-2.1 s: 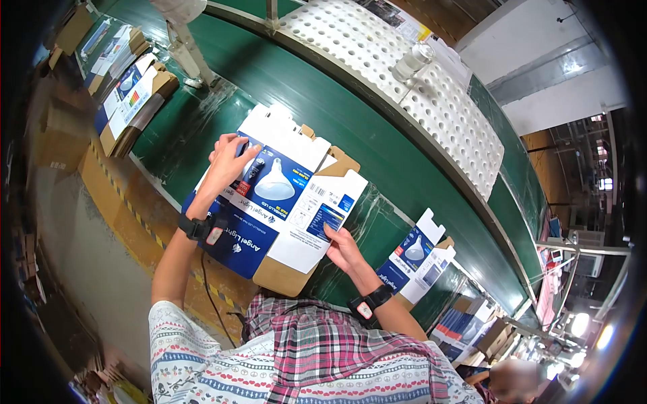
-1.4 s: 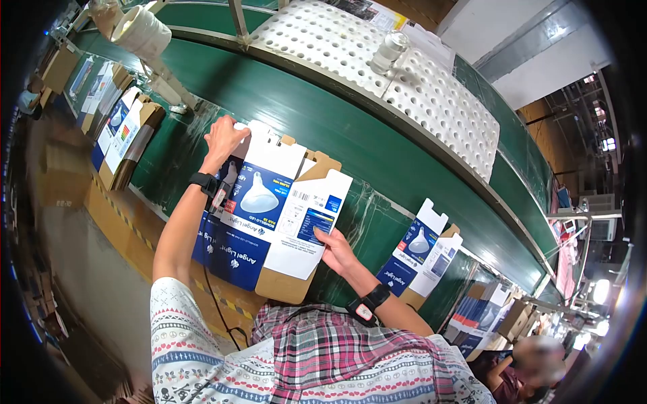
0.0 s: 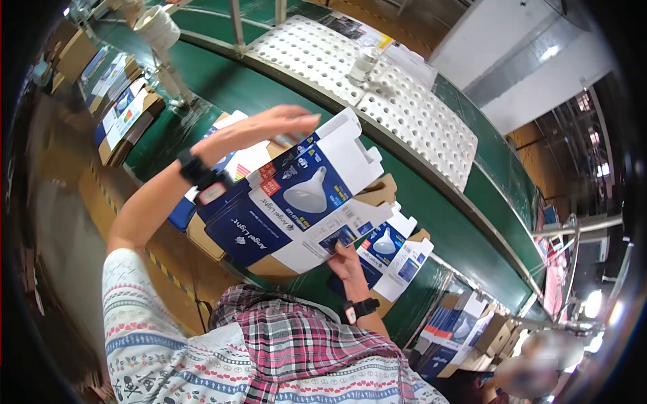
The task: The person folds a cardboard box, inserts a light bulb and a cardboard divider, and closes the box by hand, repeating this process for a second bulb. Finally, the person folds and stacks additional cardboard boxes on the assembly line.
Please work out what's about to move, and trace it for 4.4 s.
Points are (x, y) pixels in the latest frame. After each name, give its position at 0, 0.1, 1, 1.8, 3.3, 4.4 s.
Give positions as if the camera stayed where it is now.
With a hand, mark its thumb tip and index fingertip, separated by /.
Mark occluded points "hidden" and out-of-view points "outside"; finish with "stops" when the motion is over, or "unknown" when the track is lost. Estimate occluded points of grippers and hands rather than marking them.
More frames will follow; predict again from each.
bunch of flat blue and white cartons: (298, 207) (305, 209) (247, 181) (254, 196) hidden hidden
bunch of flat blue and white cartons: (389, 255) (389, 255) (384, 261) (382, 260) (229, 173) (246, 187)
blue and white light bulb box: hidden hidden hidden hidden (227, 166) (345, 286)
left hand: (317, 128)/(312, 125) (308, 172)/(303, 148) (230, 204)/(233, 176) (390, 249)/(385, 245) (236, 203)/(222, 161) (323, 298)/(333, 230)
right hand: (335, 244)/(334, 225) (343, 242)/(340, 223) (412, 271)/(421, 274) (401, 274)/(409, 274) (321, 203)/(318, 197) (389, 298)/(385, 294)

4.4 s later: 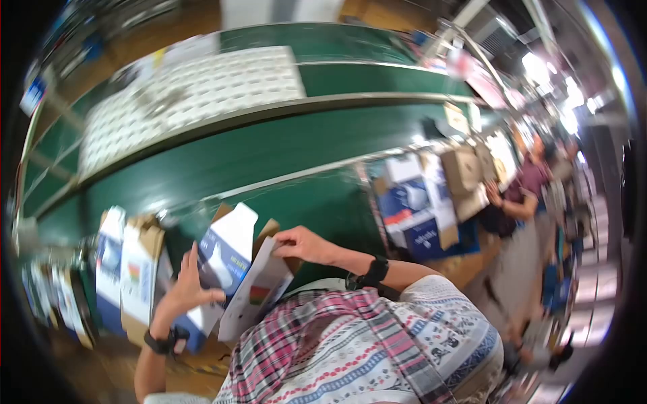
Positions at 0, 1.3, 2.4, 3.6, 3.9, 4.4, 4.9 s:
blue and white light bulb box: (231, 278) (300, 194) (297, 199) (268, 241) (262, 256) (267, 250) (266, 250)
white bulb with cardboard divider: (478, 124) (478, 124) (439, 119) (331, 185) (304, 223) (307, 232) hidden
left hand: (225, 300)/(192, 245) (294, 205)/(287, 161) (293, 218)/(277, 171) (285, 262)/(263, 214) (278, 274)/(265, 235) (282, 268)/(268, 229) (283, 268)/(269, 230)
right hand: (274, 254)/(271, 253) (476, 152)/(471, 150) (444, 109)/(444, 109) (345, 172)/(339, 175) (307, 215)/(301, 216) (302, 228)/(297, 227) (284, 236)/(278, 240)

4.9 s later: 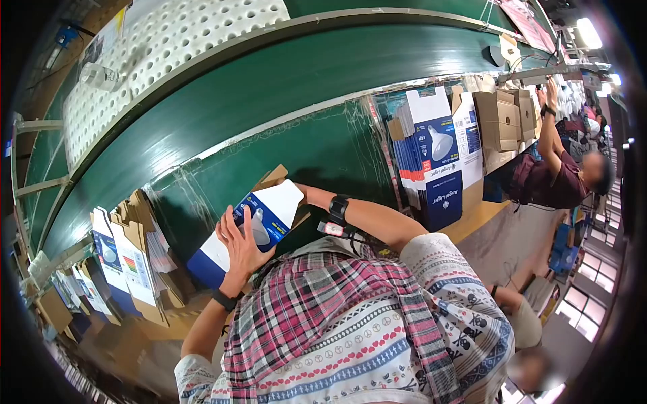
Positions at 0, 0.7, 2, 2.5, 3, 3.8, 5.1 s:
blue and white light bulb box: (248, 227) (247, 197) (235, 190) (234, 196) (226, 201) (236, 186) (144, 125)
white bulb with cardboard divider: hidden hidden hidden hidden hidden (229, 185) (119, 144)
blue and white light bulb box: hidden hidden hidden hidden hidden (123, 278) (123, 261)
left hand: (271, 242)/(246, 206) (272, 201)/(223, 179) (226, 141)/(234, 142) (230, 142)/(230, 161) (199, 161)/(206, 161) (258, 191)/(248, 166) (113, 244)/(97, 245)
right hand: (274, 197)/(268, 201) (296, 136)/(277, 145) (253, 148)/(257, 134) (243, 166)/(251, 167) (243, 159)/(250, 160) (283, 169)/(268, 171) (252, 142)/(249, 145)

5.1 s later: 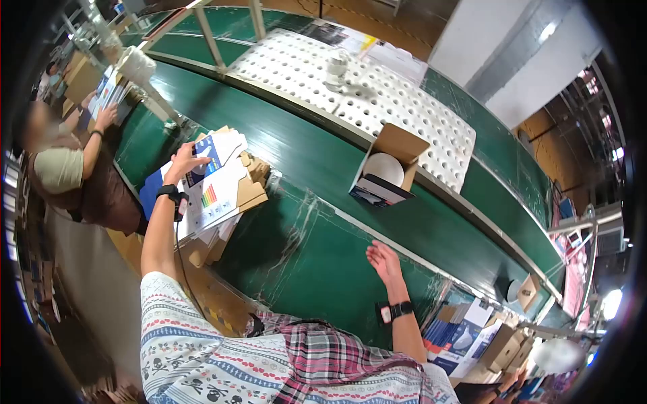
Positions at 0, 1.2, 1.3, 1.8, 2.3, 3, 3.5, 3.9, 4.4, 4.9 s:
blue and white light bulb box: (202, 184) (292, 300) (299, 308) (340, 334) (360, 305) (356, 283) (357, 275) (335, 291) (330, 285) (330, 280)
white bulb with cardboard divider: (522, 292) (522, 292) (522, 292) (522, 292) (522, 292) (506, 279) (457, 265) (394, 287) (379, 287) (373, 283)
left hand: (208, 162)/(193, 141) (290, 238)/(288, 225) (306, 254)/(305, 243) (348, 335)/(348, 286) (363, 304)/(365, 263) (352, 286)/(364, 240) (354, 302)/(371, 251) (341, 320)/(358, 271) (332, 314)/(351, 266) (342, 309)/(362, 265)
right hand: (380, 245)/(374, 243) (347, 290)/(355, 285) (350, 309)/(360, 306) (386, 324)/(386, 321) (494, 277)/(492, 276) (509, 283)/(512, 279) (476, 266)/(473, 266) (397, 282)/(392, 281) (379, 276)/(373, 274) (371, 275)/(366, 273)

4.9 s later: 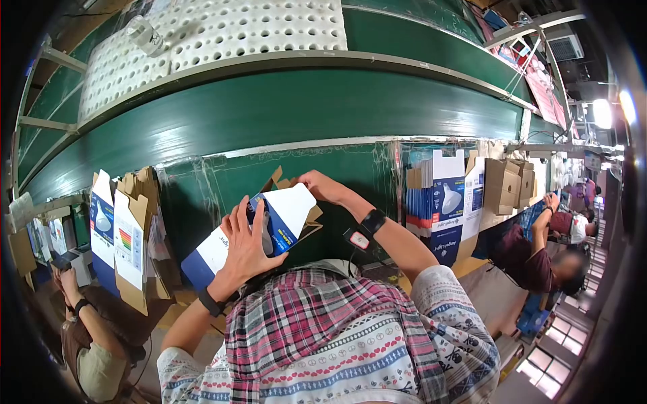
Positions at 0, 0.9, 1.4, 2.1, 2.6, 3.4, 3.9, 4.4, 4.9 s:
blue and white light bulb box: (253, 232) (222, 213) (186, 246) (211, 235) (214, 220) (223, 215) (220, 209) (206, 174) (176, 93)
white bulb with cardboard divider: (301, 202) hidden hidden hidden hidden hidden (220, 202) (233, 144) (211, 86)
left hand: (281, 254)/(261, 202) (273, 230)/(238, 188) (259, 204)/(210, 181) (232, 161)/(237, 166) (231, 163)/(238, 165) (212, 163)/(217, 165) (220, 242)/(219, 232) (247, 185)/(247, 165) (158, 116)/(161, 90)
right hand: (295, 195)/(290, 195) (286, 164)/(281, 159) (276, 161)/(264, 166) (255, 159)/(252, 157) (250, 173)/(250, 166) (244, 176)/(251, 177) (270, 148)/(259, 158) (273, 176)/(265, 172) (223, 123)/(218, 128)

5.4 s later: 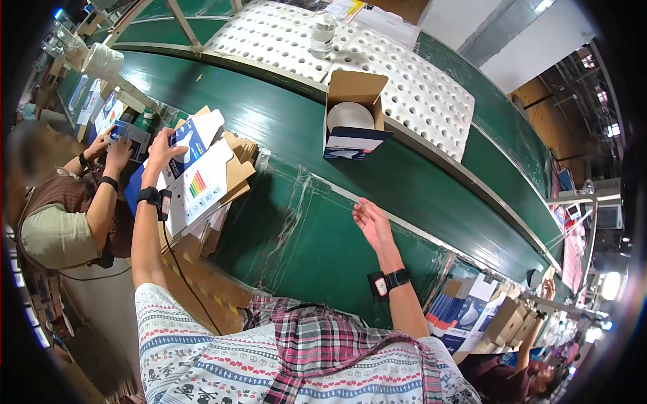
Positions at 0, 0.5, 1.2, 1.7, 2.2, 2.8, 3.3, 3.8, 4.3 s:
blue and white light bulb box: (189, 174) (184, 157) (300, 295) (328, 332) (328, 332) (326, 294) (334, 289) (348, 275) (361, 268)
white bulb with cardboard divider: (541, 280) (541, 280) (541, 280) (541, 280) (541, 280) (541, 280) (541, 280) (541, 280) (532, 268)
left hand: (184, 149)/(172, 132) (168, 132)/(159, 126) (277, 243)/(281, 230) (318, 328)/(328, 284) (322, 333)/(327, 291) (314, 293)/(325, 244) (323, 287)/(333, 240) (342, 287)/(350, 240) (349, 276)/(354, 238)
right hand: (367, 206)/(361, 200) (360, 239)/(355, 234) (360, 292)/(376, 273) (373, 332)/(375, 322) (373, 325)/(371, 319) (358, 303)/(368, 283) (381, 299)/(384, 285) (519, 252)/(512, 243) (537, 267)/(535, 268)

